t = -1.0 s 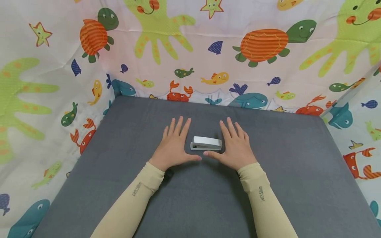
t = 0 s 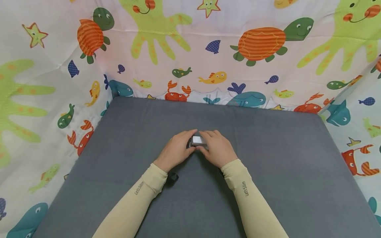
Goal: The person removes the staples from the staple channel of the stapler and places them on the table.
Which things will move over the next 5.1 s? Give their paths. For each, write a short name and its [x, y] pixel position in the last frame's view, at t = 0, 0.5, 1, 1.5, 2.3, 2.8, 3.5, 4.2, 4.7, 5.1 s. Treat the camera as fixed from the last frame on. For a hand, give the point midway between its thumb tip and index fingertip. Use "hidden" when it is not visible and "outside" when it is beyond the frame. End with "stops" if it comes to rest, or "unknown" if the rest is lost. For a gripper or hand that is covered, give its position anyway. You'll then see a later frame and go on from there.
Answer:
white stapler: [202, 142] [202, 142] [200, 142] [200, 143] [202, 142] [203, 142] [205, 143] [210, 143] [212, 143] [215, 142]
right hand: [200, 139] [201, 140] [201, 140] [201, 140] [204, 138] [205, 137] [212, 135] [219, 133] [223, 134] [229, 134]

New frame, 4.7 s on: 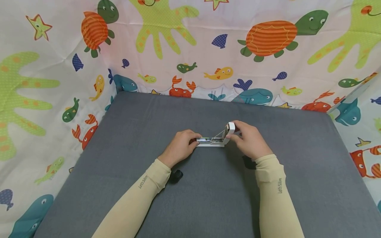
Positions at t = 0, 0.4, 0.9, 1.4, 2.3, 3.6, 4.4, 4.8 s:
white stapler: [217, 141] [220, 140] [222, 140] [223, 140] [223, 140] [232, 138] stops
right hand: [228, 132] [234, 132] [240, 134] [243, 136] [235, 127] [207, 139] stops

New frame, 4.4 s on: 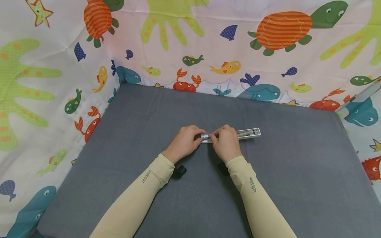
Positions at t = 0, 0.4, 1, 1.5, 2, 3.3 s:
white stapler: [238, 136] [238, 136] [238, 135] [238, 135] [238, 135] [229, 138]
silver strip of staples: [205, 136] [205, 136] [205, 135] [205, 134] [204, 134] [256, 130]
right hand: [212, 135] [212, 135] [211, 136] [210, 135] [210, 135] [264, 130]

